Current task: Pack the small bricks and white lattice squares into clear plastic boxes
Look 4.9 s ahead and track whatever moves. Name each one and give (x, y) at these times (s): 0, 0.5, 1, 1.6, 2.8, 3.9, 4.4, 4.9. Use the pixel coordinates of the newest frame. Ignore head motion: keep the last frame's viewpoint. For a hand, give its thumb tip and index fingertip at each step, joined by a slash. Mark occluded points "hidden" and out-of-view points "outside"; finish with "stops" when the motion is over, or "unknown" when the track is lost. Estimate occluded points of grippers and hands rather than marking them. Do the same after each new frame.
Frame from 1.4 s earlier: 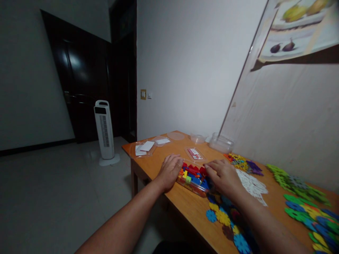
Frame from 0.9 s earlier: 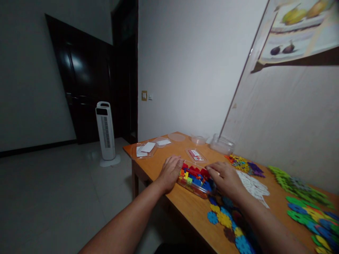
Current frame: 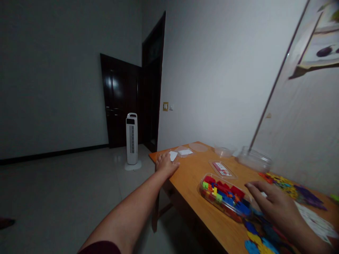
clear plastic lid with pink and white label: (173, 155) (175, 153) (179, 148) (191, 150) (228, 188) (226, 189) stops
left hand: (179, 164)/(171, 155) (181, 157)/(173, 153) (176, 152)/(175, 155) (182, 147)/(185, 151) unknown
right hand: (248, 188)/(247, 190) (248, 188)/(247, 193) (250, 188)/(249, 193) (231, 197)/(231, 200) (248, 187)/(246, 181) (247, 191)/(244, 194) (245, 192)/(242, 193) (244, 192)/(241, 194)

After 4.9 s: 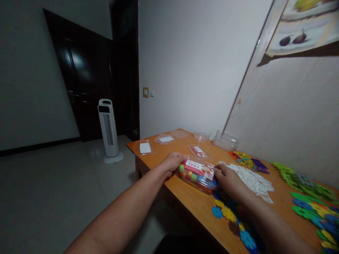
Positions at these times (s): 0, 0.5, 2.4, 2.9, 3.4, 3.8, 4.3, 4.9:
clear plastic lid with pink and white label: (199, 169) (200, 168) (214, 153) stops
left hand: (190, 157)/(185, 162) (187, 151)/(183, 161) (209, 167)/(210, 167) (211, 166)/(207, 167) (210, 163)/(207, 164) (212, 168)/(209, 166) (210, 164)/(209, 166) (209, 166)/(209, 166)
right hand: (215, 169)/(212, 171) (218, 169)/(214, 174) (227, 165)/(225, 172) unknown

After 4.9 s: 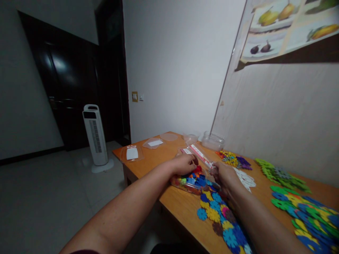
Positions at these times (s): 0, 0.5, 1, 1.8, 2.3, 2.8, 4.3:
clear plastic lid with pink and white label: (200, 155) (200, 155) (199, 158) (202, 156) (202, 156) (202, 155) (189, 170)
right hand: (213, 164)/(213, 169) (213, 164)/(214, 169) (213, 164)/(215, 170) (213, 164)/(214, 169) (213, 165)/(214, 169) (213, 164)/(214, 168) (206, 168)/(203, 172)

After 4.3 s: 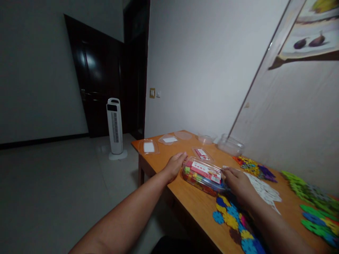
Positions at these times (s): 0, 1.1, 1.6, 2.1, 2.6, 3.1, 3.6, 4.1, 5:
clear plastic lid with pink and white label: (205, 171) (206, 172) (205, 171) (200, 168) (195, 169) stops
clear plastic box of small colorful bricks: (203, 180) (205, 182) (205, 181) (200, 179) (194, 178) (194, 177) (195, 177) stops
left hand: (187, 153)/(189, 158) (195, 164)/(194, 165) (190, 158)/(188, 164) (188, 158)/(189, 163) (189, 160)/(190, 164) (189, 161)/(188, 165) (191, 162)/(189, 164) (191, 164)/(189, 165) (191, 172)/(190, 175)
right hand: (223, 171)/(219, 175) (220, 170)/(221, 178) (223, 167)/(223, 175) (203, 178)/(201, 160) (197, 183)/(192, 166) (196, 183)/(191, 166) stops

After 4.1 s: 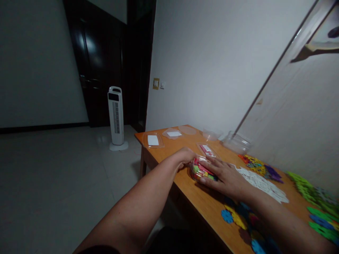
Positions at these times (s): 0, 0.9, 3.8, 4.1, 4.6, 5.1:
clear plastic lid with pink and white label: (202, 167) (204, 168) (214, 168) stops
clear plastic box of small colorful bricks: (201, 174) (204, 176) (212, 178) stops
left hand: (198, 159)/(196, 161) (198, 168)/(197, 170) (198, 168)/(196, 161) (196, 166)/(196, 163) (198, 167)/(195, 168) (197, 167)/(195, 168)

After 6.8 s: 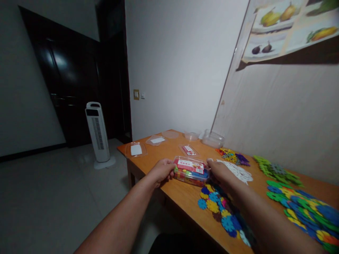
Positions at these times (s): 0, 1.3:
clear plastic lid with pink and white label: (191, 166) (214, 154)
clear plastic box of small colorful bricks: (190, 175) (213, 165)
left hand: (177, 167)/(176, 169) (202, 156)/(197, 155)

